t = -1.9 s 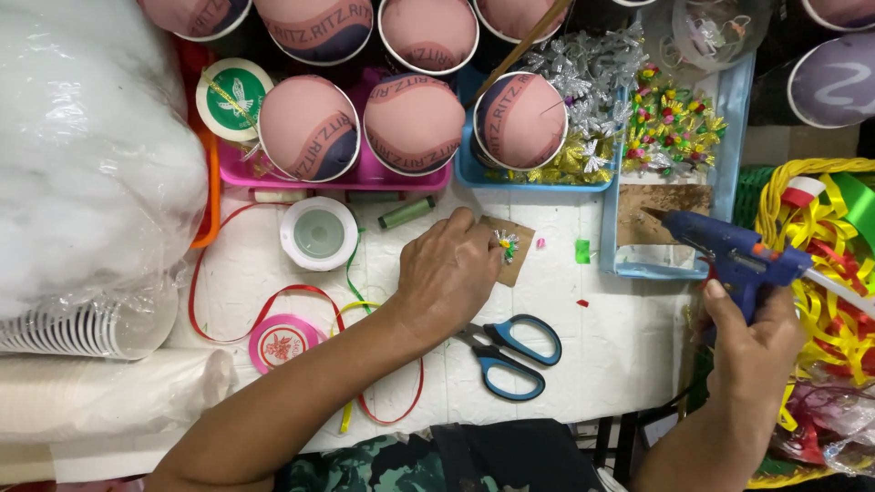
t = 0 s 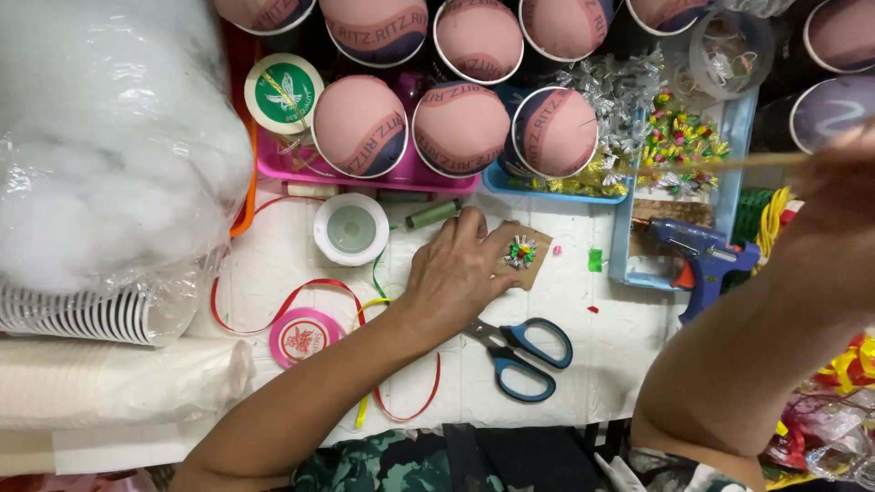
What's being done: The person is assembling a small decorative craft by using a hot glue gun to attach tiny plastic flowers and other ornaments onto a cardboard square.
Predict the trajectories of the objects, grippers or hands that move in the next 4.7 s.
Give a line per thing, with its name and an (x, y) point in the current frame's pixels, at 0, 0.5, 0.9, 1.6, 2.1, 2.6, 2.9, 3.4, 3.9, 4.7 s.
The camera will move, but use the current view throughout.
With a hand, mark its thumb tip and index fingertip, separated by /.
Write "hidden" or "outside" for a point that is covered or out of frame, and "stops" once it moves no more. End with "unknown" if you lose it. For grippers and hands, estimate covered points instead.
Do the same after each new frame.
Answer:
long wooden stick: (759, 161) (708, 309) (696, 312) (694, 306) (693, 300) stops
left hand: (514, 281)/(514, 226) (509, 278)/(493, 232) (503, 260)/(510, 234) (509, 258)/(507, 240) (510, 261)/(508, 241) (508, 260)/(509, 236) (504, 258)/(512, 237) (491, 247)/(503, 241) (494, 249)/(505, 240) (498, 254)/(507, 239)
right hand: outside/(826, 185) (753, 301)/(777, 299) (713, 300)/(739, 300) (723, 298)/(745, 298) (708, 290)/(731, 289) (706, 284)/(724, 280) stops

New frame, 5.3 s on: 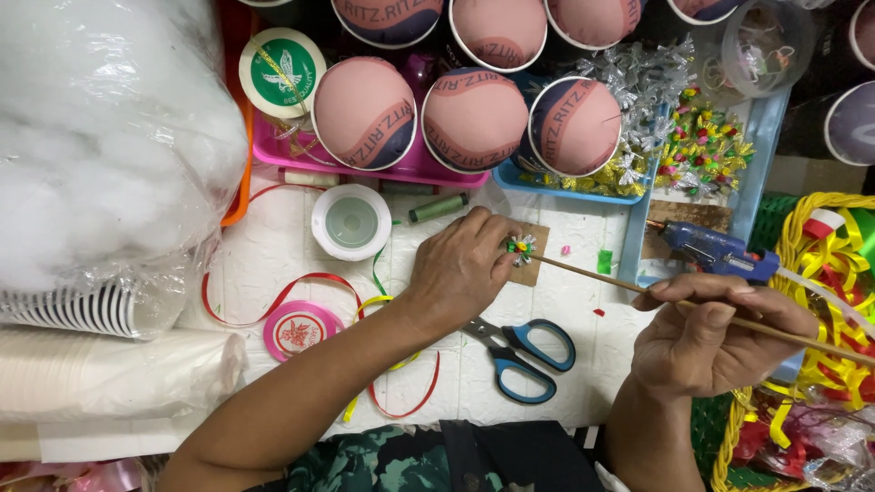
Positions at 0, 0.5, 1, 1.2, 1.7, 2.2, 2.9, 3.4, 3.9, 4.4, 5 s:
long wooden stick: (704, 309) (705, 309) (710, 310) (711, 307) (708, 308) (709, 306) (716, 310) (730, 321) (744, 336) (735, 330) (737, 329)
small cardboard square: (524, 254) (524, 253) (526, 252) (525, 252) (525, 252) (526, 252) (528, 253) (527, 254) (526, 257) (514, 268) (512, 268)
small multicolored tinsel flower: (521, 249) (521, 246) (523, 246) (522, 245) (524, 246) (524, 245) (526, 246) (527, 248) (525, 251) (513, 265) (510, 265)
left hand: (510, 255)/(514, 235) (505, 254)/(516, 229) (504, 251)/(514, 228) (507, 253)/(516, 229) (509, 251)/(518, 234) (507, 250)/(516, 234) (512, 247)/(517, 231) (503, 243)/(515, 234) (494, 245)/(501, 241) (494, 253)/(505, 244) (493, 246)/(494, 242)
right hand: (724, 303)/(744, 299) (721, 301)/(740, 297) (755, 312)/(776, 310) (753, 308)/(775, 307) (733, 301)/(752, 296) (729, 300)/(749, 296) (765, 316)/(783, 312) (747, 311)/(765, 307) (738, 319)/(755, 314) (718, 313)/(736, 306) (720, 310)/(733, 304)

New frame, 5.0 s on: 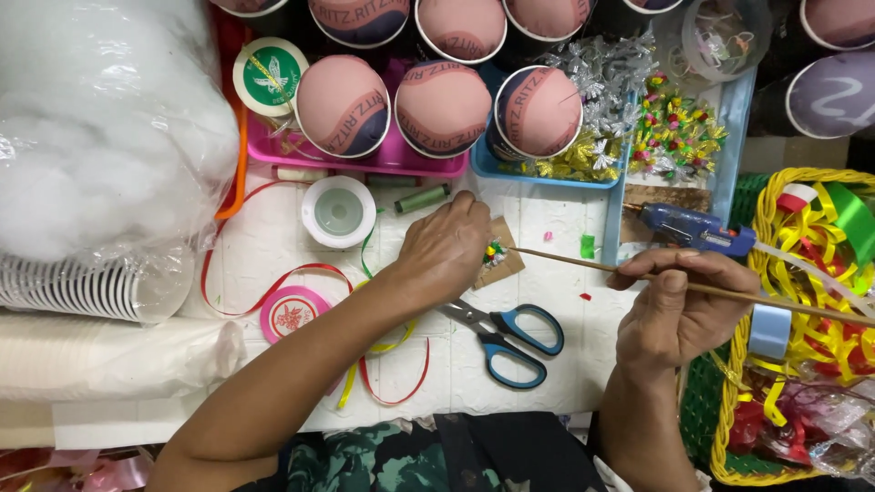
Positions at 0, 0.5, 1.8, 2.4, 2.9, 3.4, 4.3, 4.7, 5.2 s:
long wooden stick: (697, 287) (695, 286) (697, 292) (688, 295) (684, 308) (690, 301) (691, 180) (643, 62) (563, 23)
left hand: (476, 233)/(478, 230) (486, 235)/(479, 229) (489, 242)/(484, 252) (482, 237)/(477, 236) (478, 242)/(479, 235) (472, 253)/(479, 233) (475, 254)/(478, 239) stops
right hand: (679, 269)/(693, 265) (677, 268)/(690, 264) (666, 273)/(683, 264) (665, 273)/(685, 266) (669, 294)/(695, 284) (687, 287)/(712, 278) (799, 223)/(785, 198) (579, 58)/(579, 62) (535, 3)/(540, 27)

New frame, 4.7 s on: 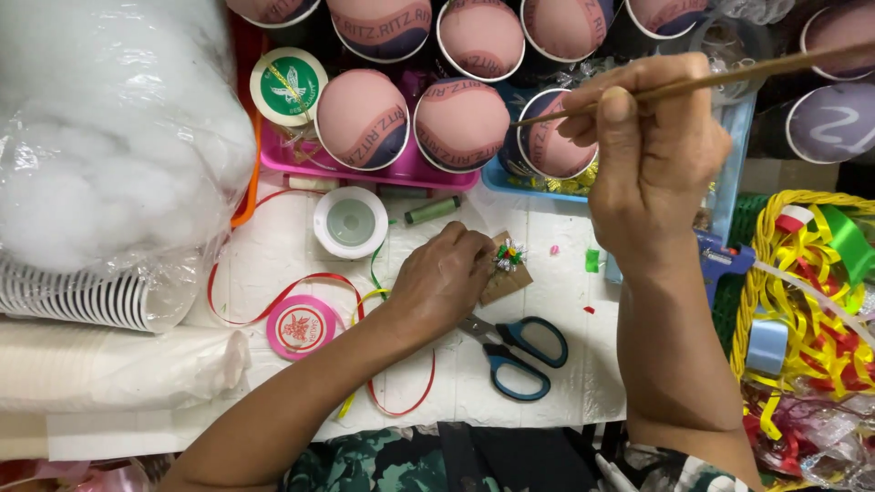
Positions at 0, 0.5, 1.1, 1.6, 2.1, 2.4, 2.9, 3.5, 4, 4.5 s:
blue hot glue gun: (714, 260) (714, 260) (714, 260) (698, 252) (694, 281) (710, 302) (701, 304) (705, 305) (703, 304) (696, 328)
long wooden stick: (670, 90) (590, 48) (516, 61) stops
tiny pink ornament: (554, 250) (554, 250) (554, 250) (554, 250) (554, 250) (554, 250) hidden hidden hidden (567, 264)
left hand: (487, 260)/(488, 251) (487, 261)/(486, 254) (488, 264)/(488, 252) (484, 264)/(486, 248) (485, 259)/(493, 243) (498, 275)/(508, 244) (542, 255)/(543, 252) (535, 244)/(538, 248) (543, 247)/(537, 243) (556, 258)/(558, 259)
right hand: (621, 89)/(617, 91) (574, 32)/(576, 54) (806, 183)/(829, 131) (683, 308)/(709, 301) (677, 319)/(718, 295) (679, 329)/(687, 316) (674, 335)/(679, 323) (677, 336)/(682, 324) (676, 335)/(680, 324) (662, 349)/(676, 327)

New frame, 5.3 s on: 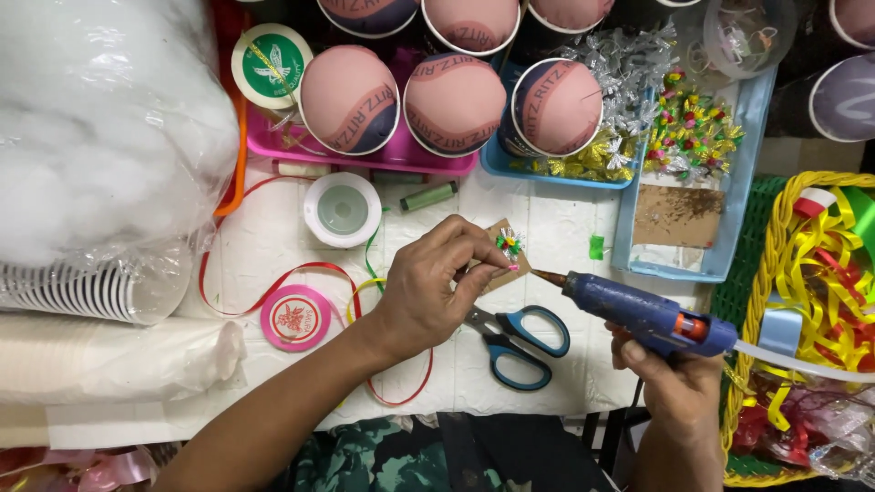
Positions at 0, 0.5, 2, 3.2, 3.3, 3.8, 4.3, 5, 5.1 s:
blue hot glue gun: (648, 317) (741, 258) (651, 257) (701, 281) (726, 289) (661, 262) (601, 236) stops
small multicolored tinsel flower: (509, 243) (509, 243) (509, 243) (509, 243) (509, 243) (509, 243) (509, 243) (516, 262) (519, 262)
tiny pink ornament: (514, 267) (534, 277) (581, 284) (538, 244) (513, 233) (528, 262) (517, 252) (517, 241) (523, 242)
left hand: (492, 263)/(506, 263) (524, 281)/(524, 284) (569, 284)/(571, 280) (529, 254)/(531, 250) (505, 242)/(503, 235) (515, 265)/(517, 259) (506, 257)/(510, 252) (503, 245)/(507, 238) (510, 247)/(514, 240)
right hand: (629, 350)/(638, 325) (671, 297)/(685, 267) (584, 301)/(606, 262) (635, 318)/(662, 282) (657, 318)/(695, 290) (614, 302)/(615, 274) (575, 276)/(569, 251) stops

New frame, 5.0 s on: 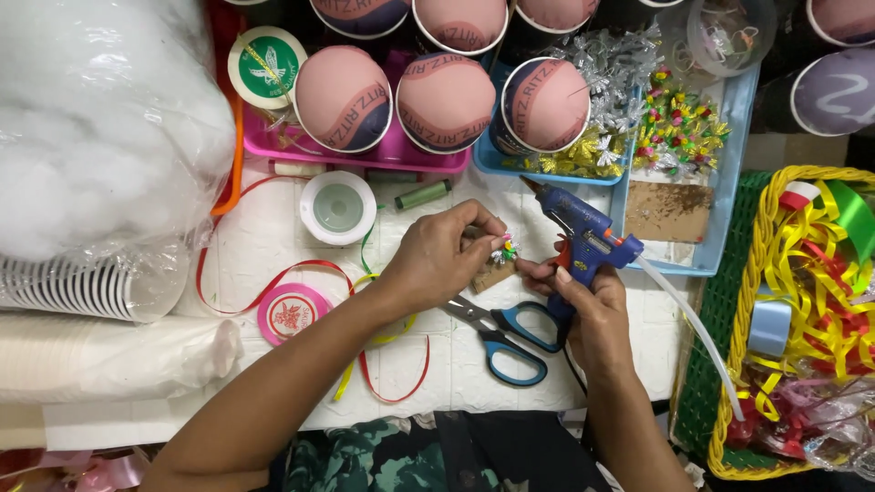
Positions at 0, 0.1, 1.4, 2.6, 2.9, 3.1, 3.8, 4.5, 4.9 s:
blue hot glue gun: (585, 232) (587, 232) (584, 236) (566, 282) (564, 278) (564, 278) (563, 278) (575, 280) (597, 283)
small cardboard square: (492, 264) (492, 264) (495, 258) (488, 247) (485, 243) stops
small multicolored tinsel flower: (503, 253) (506, 253) (496, 250) (491, 248) (486, 247) (487, 245) (480, 241) stops
tiny pink ornament: (507, 236) (513, 237) (491, 241) (487, 240) (486, 239) (486, 236) (471, 222) (477, 231) (481, 231)
left hand: (493, 241)/(497, 234) (500, 242)/(504, 236) (488, 243)/(485, 239) (487, 241)/(476, 245) (484, 243)/(477, 246) (484, 239)/(476, 241) (466, 228)/(459, 226) (475, 230)/(468, 230) (477, 234)/(474, 231)
right hand: (560, 270)/(554, 247) (560, 270)/(555, 247) (558, 273)/(554, 248) (556, 317)/(552, 304) (554, 313)/(549, 301) (554, 312)/(550, 301) (554, 313)/(549, 300) (565, 317)/(558, 303) (580, 319)/(574, 302)

